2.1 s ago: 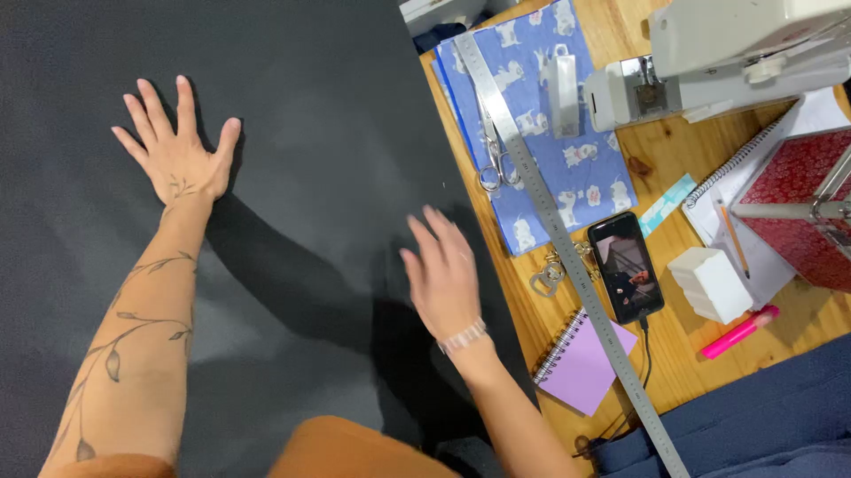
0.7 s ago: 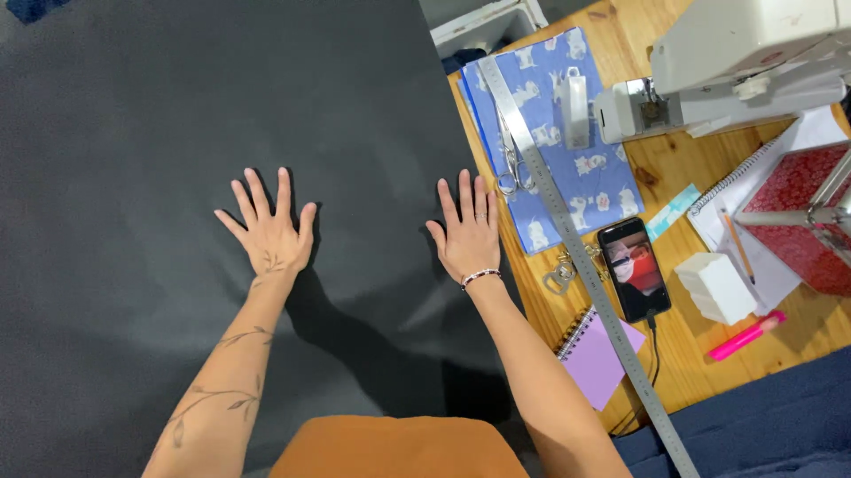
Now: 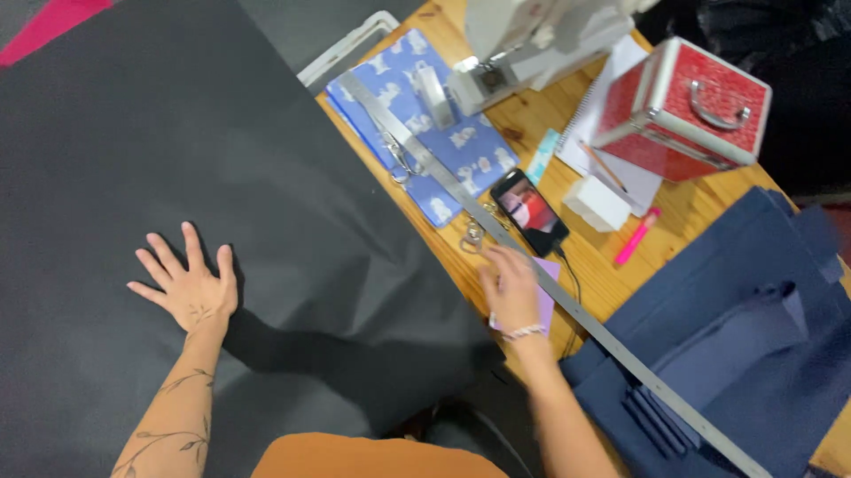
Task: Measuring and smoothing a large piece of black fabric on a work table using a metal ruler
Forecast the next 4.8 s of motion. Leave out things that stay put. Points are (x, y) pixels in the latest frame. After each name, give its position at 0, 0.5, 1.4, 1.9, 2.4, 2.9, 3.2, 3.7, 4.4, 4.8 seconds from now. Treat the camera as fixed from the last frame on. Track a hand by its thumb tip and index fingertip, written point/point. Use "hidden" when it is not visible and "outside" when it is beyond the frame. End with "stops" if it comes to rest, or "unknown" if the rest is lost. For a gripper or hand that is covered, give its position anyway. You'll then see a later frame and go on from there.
long metal ruler: (532, 268) (539, 272) (344, 263) (299, 244) (289, 237) (289, 232) (293, 234) (307, 251) (306, 248) (318, 261)
large black fabric sheet: (186, 239) (186, 239) (186, 239) (186, 239) (186, 239) (186, 239) (186, 239) (186, 239) (209, 330) (238, 335)
left hand: (225, 247)/(184, 224) (224, 251)/(184, 226) (229, 249)/(189, 226) (235, 253)/(242, 218) (238, 255)/(276, 223) (254, 248)/(284, 217) (242, 253)/(286, 217) (271, 241)/(294, 215) (262, 247)/(277, 214) (261, 249)/(278, 215)
right hand: (483, 267)/(482, 253) (595, 339)/(600, 320) (410, 352)/(421, 321) (360, 332)/(370, 306) (353, 324)/(362, 299) (352, 322)/(361, 296) (352, 321)/(361, 296) (362, 341)/(369, 319) (398, 398)/(395, 383) (425, 422)/(434, 416)

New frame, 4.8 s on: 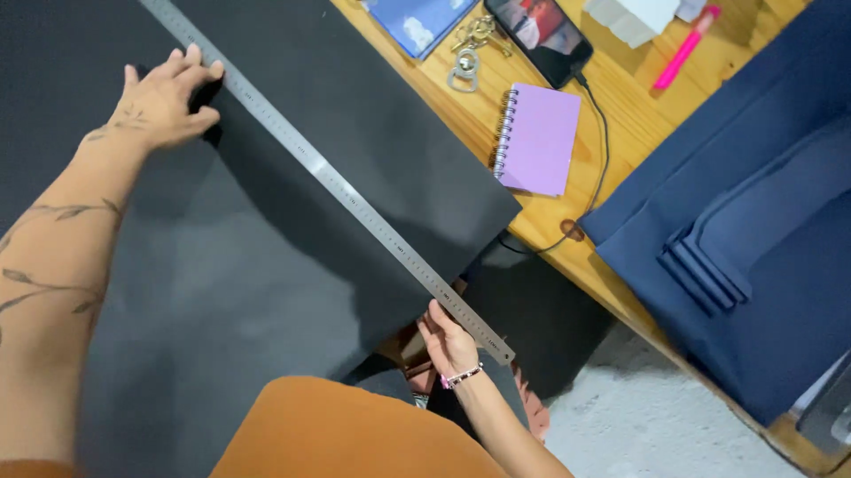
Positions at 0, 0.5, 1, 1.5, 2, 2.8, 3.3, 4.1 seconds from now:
long metal ruler: (279, 126) (270, 118) (265, 119) (293, 114) (524, 126) (526, 108) stops
large black fabric sheet: (193, 212) (177, 192) outside outside outside outside outside hidden
left hand: (206, 114)/(219, 71) (225, 121)/(220, 73) stops
right hand: (433, 306)/(442, 300) (429, 302)/(435, 298) (407, 294)/(423, 256) (388, 223)/(390, 191) (619, 250)/(627, 220) (412, 278)/(420, 263) (424, 263)/(460, 271) (446, 274)/(453, 267)

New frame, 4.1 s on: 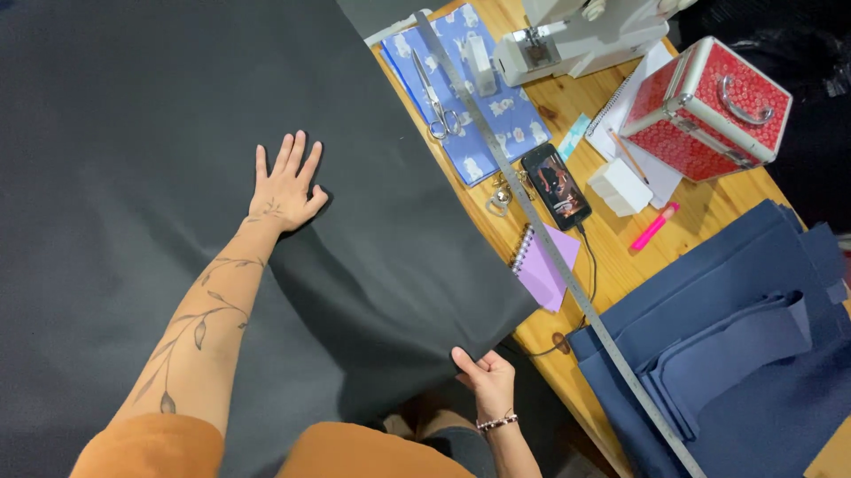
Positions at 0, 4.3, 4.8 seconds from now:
large black fabric sheet: (219, 226) outside outside
right hand: (455, 351)/(460, 346) (499, 292)/(517, 306) (502, 333)/(522, 353)

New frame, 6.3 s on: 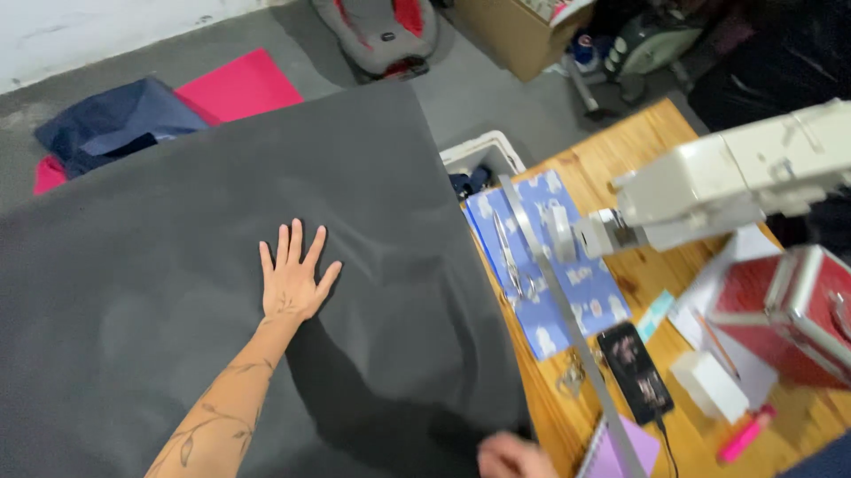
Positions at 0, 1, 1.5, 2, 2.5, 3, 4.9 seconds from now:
large black fabric sheet: (253, 312) (229, 318) (235, 306) (229, 320) (223, 321) (236, 307) hidden
left hand: (338, 265)/(322, 231) (324, 274)/(311, 235) (249, 286)/(221, 254) (100, 374)/(42, 374) (267, 266)/(232, 236) (307, 243)/(279, 217) (316, 241)/(283, 212)
right hand: (469, 421)/(471, 410) (425, 176)/(440, 180) (423, 173)/(435, 173) (422, 170)/(437, 171) (425, 175)/(439, 174) (425, 216)/(436, 212) unknown

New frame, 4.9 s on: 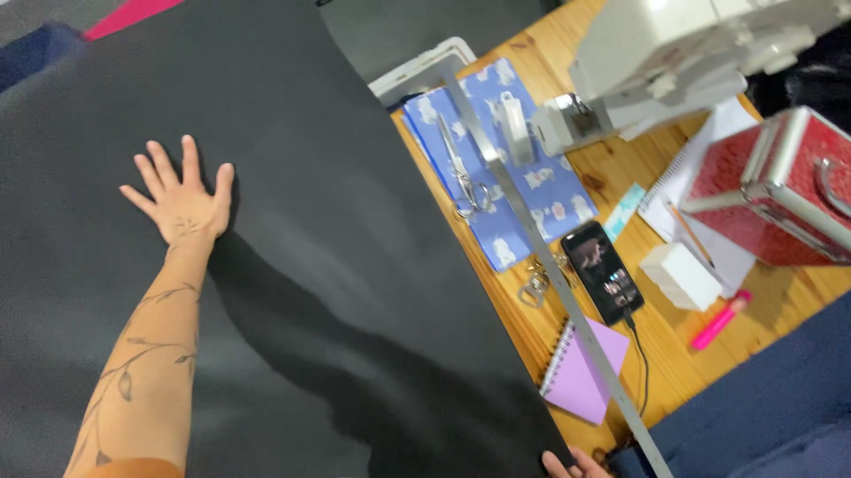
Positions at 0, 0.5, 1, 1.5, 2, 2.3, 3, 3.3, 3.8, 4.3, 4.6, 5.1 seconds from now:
long metal ruler: (556, 279) (556, 279) (563, 271) (560, 249) (352, 248) (331, 237) (341, 231) (314, 225) (317, 223) (317, 227) (340, 245) (328, 251)
large black fabric sheet: hidden (227, 271) (215, 286) stops
left hand: (227, 167)/(184, 138) (217, 171)/(224, 163) (246, 184)/(227, 159) (254, 184)/(229, 160) (259, 180)/(227, 147) (275, 188)/(248, 154) (259, 182)/(234, 147) (256, 180)/(232, 147) (269, 181)/(230, 147) (268, 181)/(227, 146) (278, 190)/(245, 151) (270, 183)/(242, 151)

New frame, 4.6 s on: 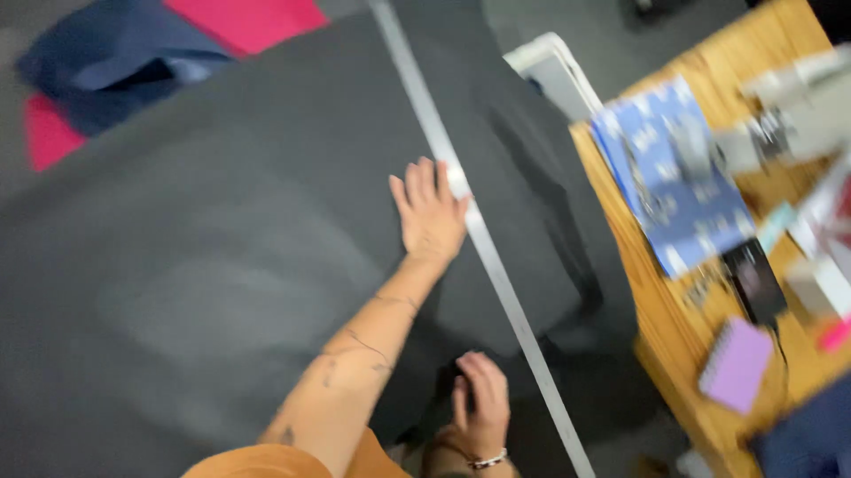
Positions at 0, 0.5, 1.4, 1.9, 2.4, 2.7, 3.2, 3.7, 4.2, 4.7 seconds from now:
long metal ruler: (485, 250) (484, 267) (483, 281) (496, 290) (477, 280) (497, 295) (499, 295) (495, 293) (506, 296) (513, 295)
large black fabric sheet: (299, 259) (299, 259) (401, 308) (405, 311) (400, 309) (400, 301) (399, 297) (398, 289) (396, 290) (362, 251)
right hand: (463, 382)/(460, 363) (493, 400)/(482, 395) outside outside outside outside outside outside outside (574, 404)/(568, 382)

